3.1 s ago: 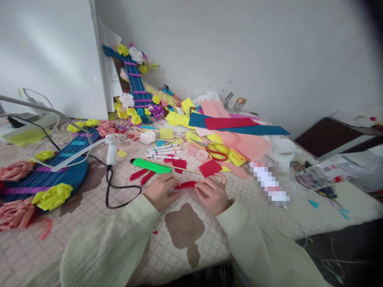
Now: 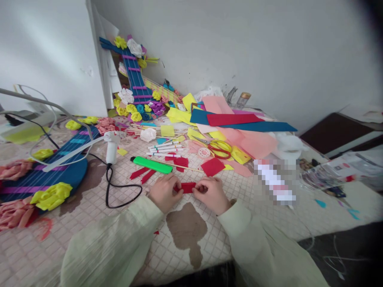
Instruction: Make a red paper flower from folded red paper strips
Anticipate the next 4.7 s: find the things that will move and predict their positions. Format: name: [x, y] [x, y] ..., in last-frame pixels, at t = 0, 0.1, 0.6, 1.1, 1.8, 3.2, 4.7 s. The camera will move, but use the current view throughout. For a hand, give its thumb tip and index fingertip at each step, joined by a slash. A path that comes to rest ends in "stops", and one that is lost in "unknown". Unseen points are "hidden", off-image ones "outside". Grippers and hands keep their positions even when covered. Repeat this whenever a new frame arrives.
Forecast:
folded red paper strip: [188, 187] [188, 188] [186, 188] [187, 189] [184, 190] [186, 185] [169, 159]
right hand: [194, 189]/[197, 193] [194, 189]/[198, 193] [196, 195]/[183, 194] [205, 195]/[194, 196] [195, 191]/[189, 189] [192, 181]/[191, 179] [171, 167]/[171, 166]

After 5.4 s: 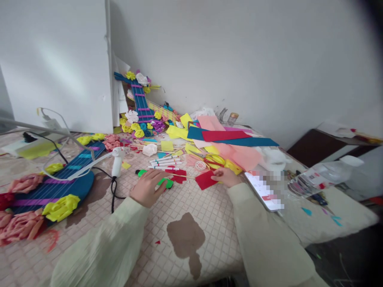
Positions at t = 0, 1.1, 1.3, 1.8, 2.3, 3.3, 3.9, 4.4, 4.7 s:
red paper rectangle: [206, 179] [175, 176] [176, 174] [175, 176] [174, 180] [175, 179] [171, 180] [174, 182] [175, 186]
left hand: [167, 182]/[170, 177] [171, 181]/[172, 176] [174, 188]/[171, 169] [174, 185]/[169, 184] [174, 184]/[173, 182] [174, 184]/[175, 177] [172, 182]/[172, 186] [176, 187]/[175, 186] [177, 191]/[177, 189]
right hand: [211, 178]/[213, 176] [189, 180]/[181, 179] [188, 180]/[183, 177] [184, 181]/[184, 183] [184, 180]/[185, 175] [184, 180]/[184, 180] [186, 180]/[182, 179] [184, 181]/[185, 179] [184, 180]/[185, 175]

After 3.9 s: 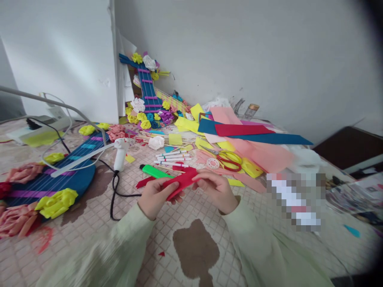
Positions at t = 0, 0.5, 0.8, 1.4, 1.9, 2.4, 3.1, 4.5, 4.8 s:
red paper rectangle: [181, 183] [185, 185] [186, 191] [189, 194] [190, 196] [190, 196] [191, 196] [186, 199] [187, 200]
left hand: [181, 183]/[181, 187] [185, 189]/[184, 187] [187, 194]/[187, 191] [190, 199]/[189, 198] [192, 202]/[188, 199] [193, 204]/[189, 201] [192, 203]/[191, 207] [186, 191]/[188, 192] [187, 192]/[187, 193]
right hand: [199, 182]/[194, 181] [195, 183]/[196, 180] [195, 182]/[197, 175] [196, 182]/[197, 173] [195, 182]/[197, 173] [196, 181]/[198, 173] [197, 180]/[199, 173] [189, 187]/[190, 191] [192, 185]/[191, 183]

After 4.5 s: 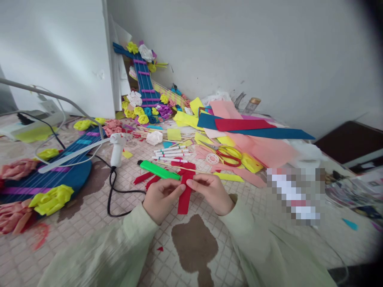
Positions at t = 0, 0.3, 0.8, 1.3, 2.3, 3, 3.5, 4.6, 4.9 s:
red paper rectangle: [185, 195] [185, 195] [184, 194] [183, 192] [181, 187] [175, 187] [170, 187] [178, 179] [178, 179]
left hand: [185, 187]/[186, 188] [185, 187]/[186, 189] [183, 186]/[184, 187] [181, 183]/[182, 184] [181, 181]/[181, 181] [183, 186]/[182, 187] [174, 176]/[172, 176] [174, 175]/[170, 180] [175, 177]/[171, 181]
right hand: [188, 183]/[188, 187] [190, 180]/[190, 179] [187, 185]/[188, 187] [185, 186]/[185, 193] [183, 191]/[183, 200] [180, 198]/[180, 205] [180, 200]/[181, 208] [192, 188]/[192, 195] [188, 191]/[190, 195]

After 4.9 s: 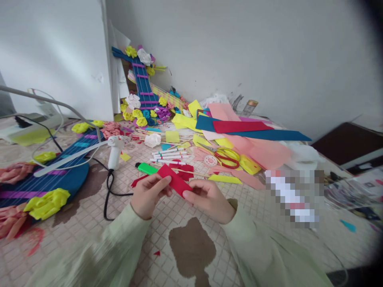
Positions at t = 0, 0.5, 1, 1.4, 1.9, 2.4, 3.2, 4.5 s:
red paper rectangle: [175, 182] [176, 193] [180, 193] [178, 198] [179, 206] stops
left hand: [172, 179]/[168, 184] [184, 199]/[182, 176] [177, 190]/[182, 185] [184, 195]/[186, 192] [186, 193]/[187, 193] [182, 191]/[185, 194] [187, 196]/[187, 202] [184, 195]/[186, 193]
right hand: [184, 194]/[187, 198] [193, 187]/[193, 193] [190, 191]/[196, 193] [186, 197]/[191, 197] [187, 188]/[191, 191] [189, 191]/[186, 194] [186, 190]/[184, 191] [185, 190]/[185, 190]

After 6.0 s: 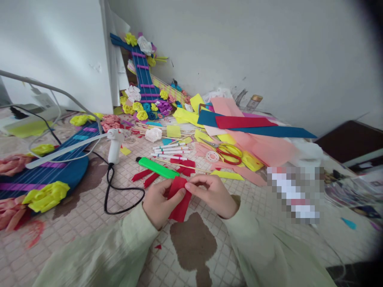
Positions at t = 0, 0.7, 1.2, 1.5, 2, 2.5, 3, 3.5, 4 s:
red paper rectangle: [179, 199] [176, 196] [177, 196] [182, 201] [181, 198] [188, 202] [189, 205] [190, 210] [191, 209]
left hand: [186, 189]/[184, 191] [182, 184]/[180, 186] [183, 186]/[182, 187] [187, 191]/[186, 193] [186, 187]/[186, 184] [184, 187]/[183, 184] [179, 175]/[182, 184] [182, 184]/[184, 190] [187, 188]/[185, 193]
right hand: [187, 186]/[186, 189] [187, 184]/[189, 192] [188, 185]/[187, 187] [188, 185]/[187, 187] [187, 185]/[189, 189] [189, 186]/[190, 189] [190, 191]/[193, 193] [190, 194]/[190, 196] [189, 195]/[188, 196]

